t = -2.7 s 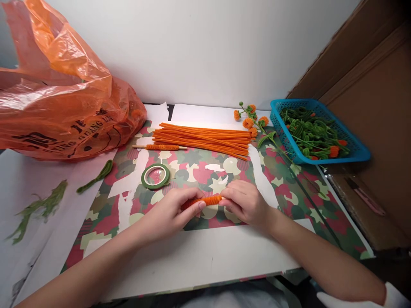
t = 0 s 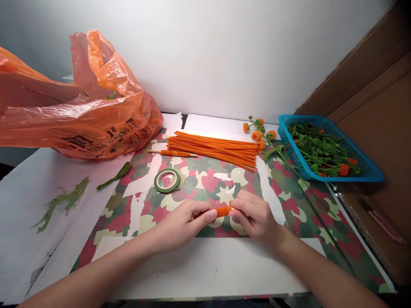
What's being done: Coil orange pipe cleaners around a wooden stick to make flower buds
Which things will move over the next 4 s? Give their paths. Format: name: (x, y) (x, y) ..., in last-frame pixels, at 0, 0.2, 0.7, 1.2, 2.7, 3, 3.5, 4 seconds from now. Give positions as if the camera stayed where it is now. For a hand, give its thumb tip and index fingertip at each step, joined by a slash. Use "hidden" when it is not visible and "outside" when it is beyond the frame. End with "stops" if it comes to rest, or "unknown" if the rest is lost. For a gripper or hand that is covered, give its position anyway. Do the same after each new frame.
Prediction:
wooden stick wrapped in orange pipe cleaner: (219, 212) (219, 220) (219, 204) (219, 213) (218, 218) (218, 218) (222, 212) (226, 225)
left hand: (219, 211)/(205, 228) (220, 217)/(205, 237) (208, 207)/(211, 207) (214, 216)/(215, 215) (215, 221)/(210, 229) (214, 222)/(210, 229) (204, 208)/(210, 196) (211, 218)/(218, 217)
right hand: (234, 211)/(231, 217) (233, 219)/(230, 221) (233, 200)/(235, 216) (223, 214)/(218, 223) (220, 221)/(229, 237) (220, 223)/(225, 237) (225, 211)/(224, 227) (228, 222)/(222, 240)

